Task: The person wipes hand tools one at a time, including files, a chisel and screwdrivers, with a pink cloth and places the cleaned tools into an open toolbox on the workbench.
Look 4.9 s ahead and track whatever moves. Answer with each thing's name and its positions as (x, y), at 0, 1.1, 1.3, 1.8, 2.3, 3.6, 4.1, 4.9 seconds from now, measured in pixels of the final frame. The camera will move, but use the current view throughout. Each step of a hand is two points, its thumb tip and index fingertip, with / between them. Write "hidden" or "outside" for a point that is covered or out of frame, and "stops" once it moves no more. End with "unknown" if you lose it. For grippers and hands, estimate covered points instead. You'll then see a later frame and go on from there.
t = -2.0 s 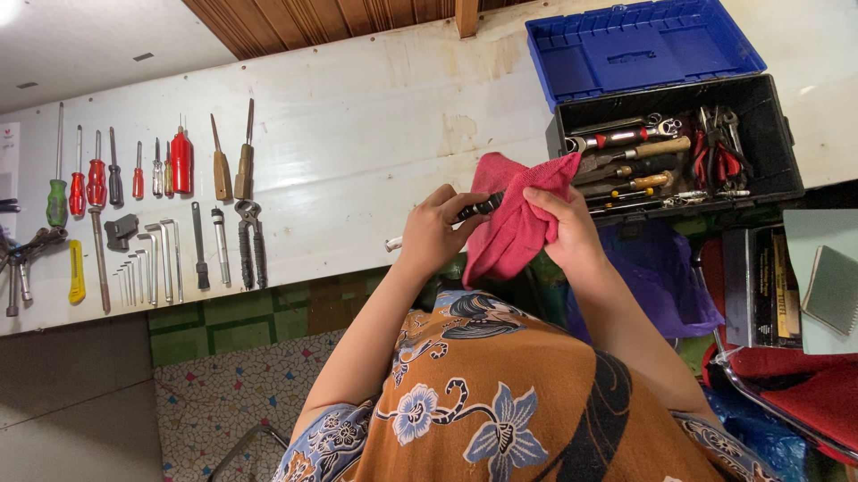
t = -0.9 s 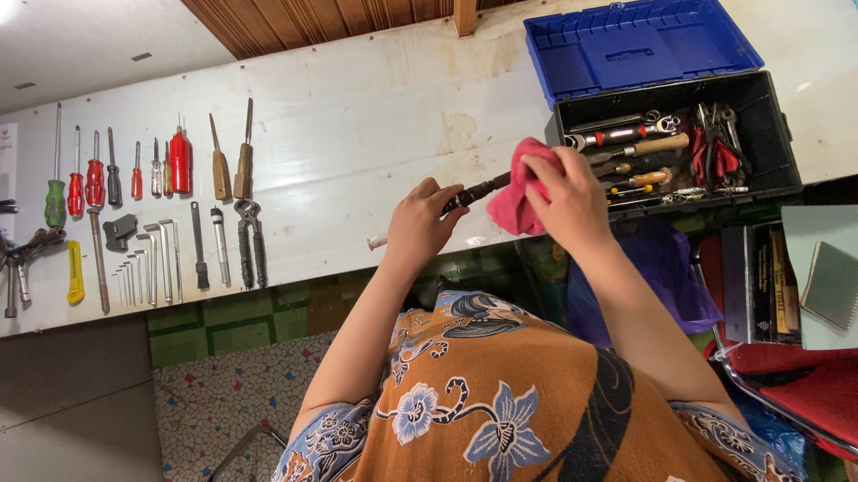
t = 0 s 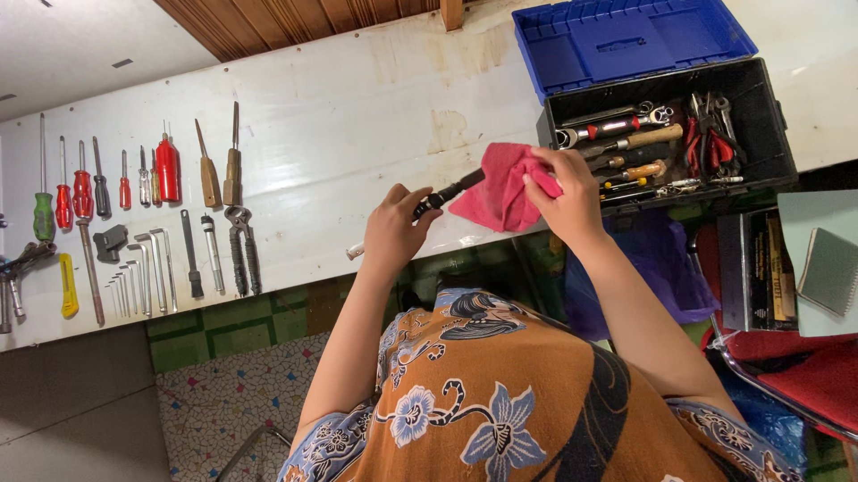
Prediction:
pink cloth: (504, 189) (479, 150) stops
flat file with black-taped silver handle: (436, 201) (596, 150) (657, 100) (634, 122) (620, 141) (640, 139) stops
long thin file with wooden handle: (235, 154) (235, 154) (235, 154) (235, 154) (235, 154) (235, 154) (235, 154) (263, 135)
left hand: (439, 210)/(429, 189) (581, 201)/(571, 159) (573, 189)/(552, 135) (533, 186)/(509, 151) (537, 190)/(514, 158) (421, 210)/(397, 187) (296, 199)/(266, 181) (272, 185)/(276, 171)
right hand: (527, 174)/(535, 150) (590, 164)/(592, 133) (642, 115)/(652, 82) (629, 129)/(617, 115) (604, 154)/(589, 144) (446, 209)/(419, 169) (375, 227)/(343, 189) (376, 233)/(357, 191)

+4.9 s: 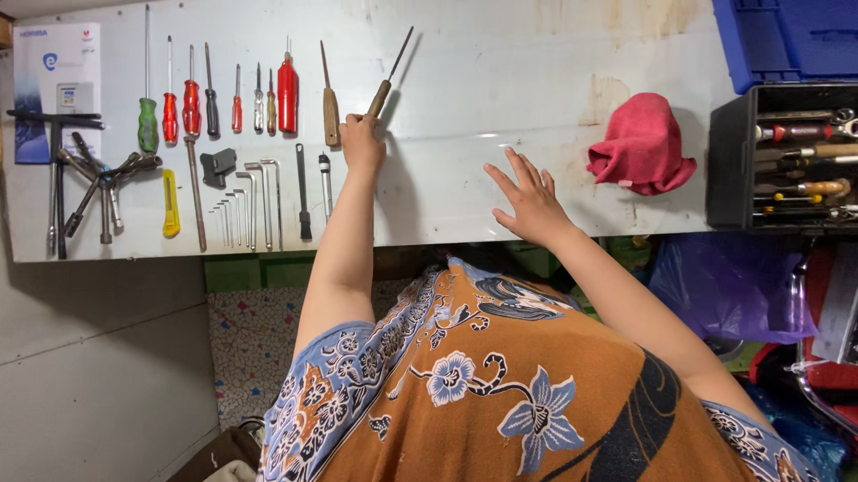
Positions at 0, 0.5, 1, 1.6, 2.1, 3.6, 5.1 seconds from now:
pink cloth: (642, 145) (642, 145) (652, 172) (690, 156) (674, 162) (713, 179) (700, 182)
long thin file with wooden handle: (386, 83) (539, 121) (619, 145) (720, 151) (695, 190) (696, 182) (668, 192)
left hand: (371, 138)/(378, 123) (504, 192)/(504, 148) (559, 200)/(570, 172) (625, 172)/(628, 195) (632, 204)/(626, 201) (621, 211)/(610, 191) (610, 212)/(593, 200)
right hand: (497, 216)/(488, 167) (591, 191)/(601, 133) (659, 182)/(675, 158) (666, 177)/(695, 140) (687, 165)/(675, 154) (744, 171)/(723, 151) (725, 167)/(707, 155)

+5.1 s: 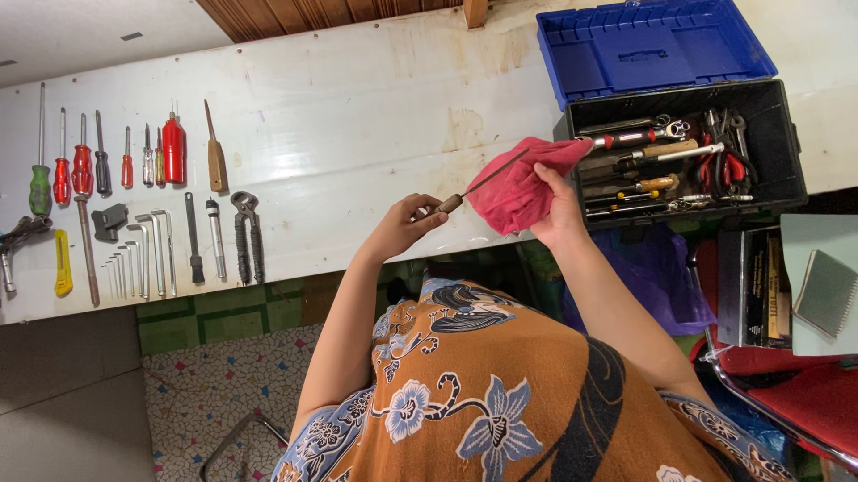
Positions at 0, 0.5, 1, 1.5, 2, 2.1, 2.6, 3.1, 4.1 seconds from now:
pink cloth: (520, 183) (532, 171) (497, 188) (536, 176) (515, 182) (529, 175) (490, 192) (499, 194) (489, 222)
long thin file with wooden handle: (468, 193) (465, 200) (473, 207) (450, 195) (471, 207) (459, 205) (481, 205) (461, 174) (444, 167)
left hand: (448, 218)/(441, 210) (446, 230)/(436, 211) (457, 213)/(455, 219) (441, 215)/(436, 216) (458, 230)/(448, 220) (444, 217)/(442, 222) (466, 225)/(457, 211) (453, 203)/(450, 191) (461, 191)/(463, 176)
right hand: (540, 167)/(533, 159) (554, 152)/(547, 144) (519, 177)/(510, 169) (561, 163)/(547, 150) (533, 163)/(519, 155) (558, 154)/(547, 145) (515, 175)/(508, 170) (522, 187)/(500, 163) (469, 219)/(478, 176)

